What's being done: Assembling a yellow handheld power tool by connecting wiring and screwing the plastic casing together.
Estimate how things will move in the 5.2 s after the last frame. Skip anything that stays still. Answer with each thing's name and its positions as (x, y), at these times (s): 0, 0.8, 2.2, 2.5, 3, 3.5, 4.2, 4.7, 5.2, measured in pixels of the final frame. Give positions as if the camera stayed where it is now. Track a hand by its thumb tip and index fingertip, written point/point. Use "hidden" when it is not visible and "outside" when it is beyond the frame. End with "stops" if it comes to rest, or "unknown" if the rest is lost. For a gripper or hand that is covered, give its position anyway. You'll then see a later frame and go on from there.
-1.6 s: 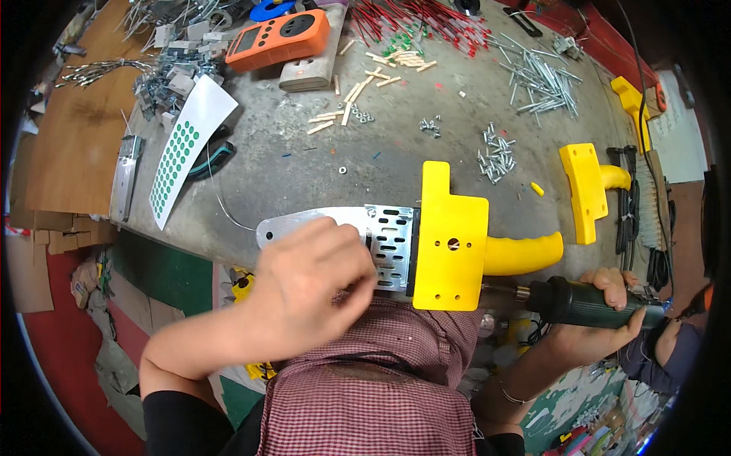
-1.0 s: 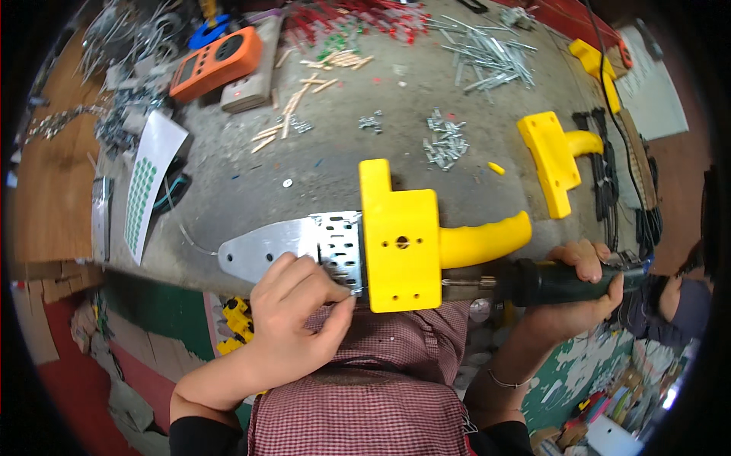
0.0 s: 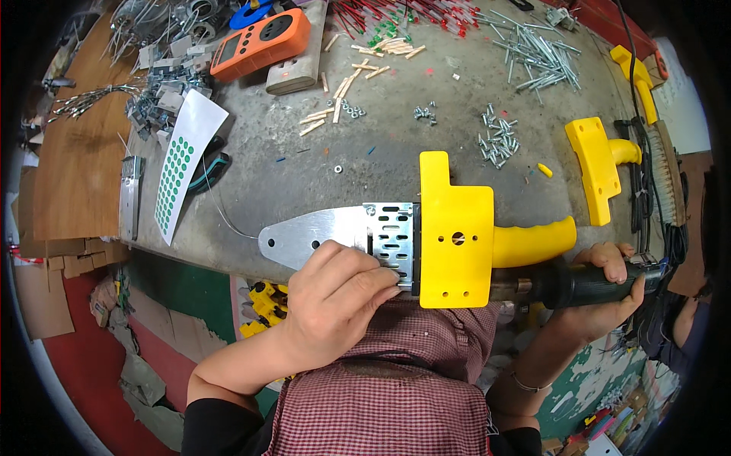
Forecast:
yellow tool with metal heating plate: (455, 239) (455, 239) (455, 239) (455, 239) (455, 239) (455, 239) (455, 239) (452, 246) (452, 265)
dark green electric screwdriver: (580, 286) (579, 287) (583, 283) (584, 283) (587, 280) (587, 282) (584, 290) (608, 290) (662, 200)
left hand: (389, 290)/(391, 278) (389, 295)/(391, 280) (355, 270)/(355, 256) (260, 186)/(271, 161) (363, 259)/(358, 255) (394, 293)/(388, 290) (398, 301)/(401, 288) (387, 302)/(387, 272) (344, 296)/(326, 233)
right hand: (640, 277)/(631, 253) (638, 282)/(629, 261) (640, 275)/(629, 251) (639, 274)/(632, 249) (642, 276)/(634, 247) (642, 282)/(634, 261) (644, 285)/(635, 262) (670, 271)/(650, 246) (657, 232)/(672, 213)

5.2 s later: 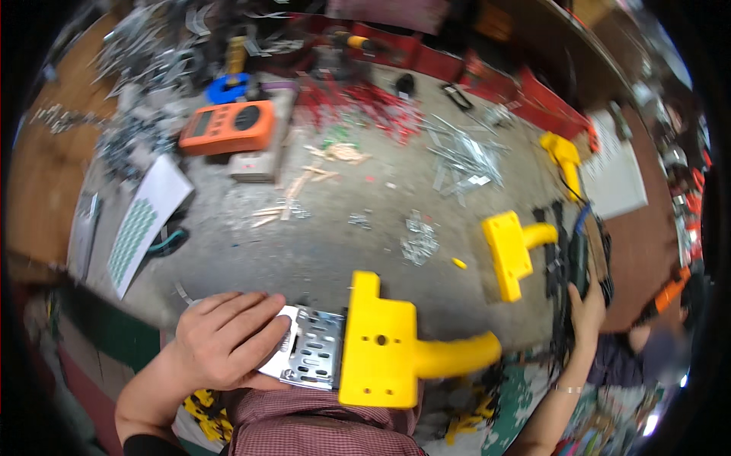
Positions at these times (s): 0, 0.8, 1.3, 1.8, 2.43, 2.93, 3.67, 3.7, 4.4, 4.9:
yellow tool with metal heating plate: (378, 342) (348, 319) (356, 320) (356, 318) (357, 318) (346, 317) (340, 321) (340, 321) (348, 319) (352, 316)
indicator light with red wire leads: hidden hidden hidden hidden (437, 179) (427, 101) (471, 111) (469, 113) (357, 278) (377, 310)
bunch of red-wired red indicator lights: (386, 111) (386, 111) (367, 100) (376, 103) (384, 119) (384, 116) (398, 123) (395, 123) (382, 114) (382, 114)
left hand: (291, 365)/(275, 315) (308, 359)/(308, 300) (311, 357)/(310, 305) (311, 354)/(310, 303) (306, 359)/(307, 302) (307, 341)/(307, 277) (357, 132)/(378, 116) (356, 131)/(375, 114) (322, 364)/(305, 283) (323, 368)/(310, 286)
right hand: (575, 287)/(590, 268) (382, 139)/(385, 126) (375, 116)/(373, 113) (385, 120)/(387, 120) (424, 183)/(426, 178) (411, 111)/(413, 110) (457, 116)/(457, 113) (457, 125)/(457, 122) (361, 289)/(367, 279) (376, 302)/(373, 291)

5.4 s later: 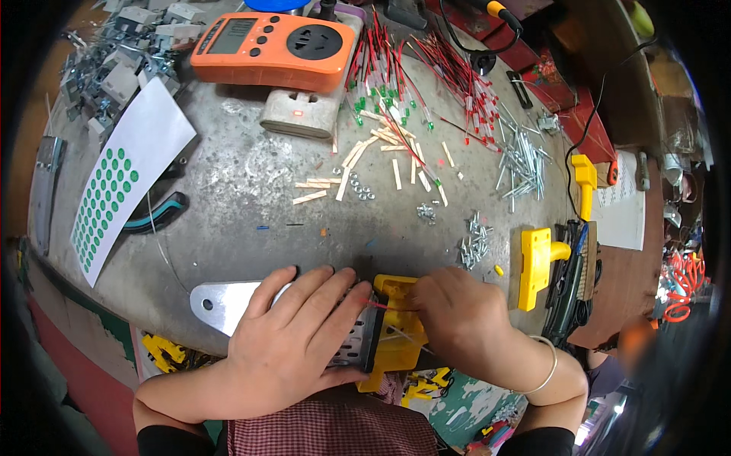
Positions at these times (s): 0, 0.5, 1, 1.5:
indicator light with red wire leads: (404, 308) (427, 295) (426, 305) (419, 303)
left hand: (355, 379)/(357, 294) (384, 386)/(382, 355) (364, 378)/(364, 289) (365, 375)/(368, 286)
right hand: (427, 315)/(421, 297) (436, 321)/(441, 306) (416, 305)/(417, 294) (438, 313)/(454, 277)

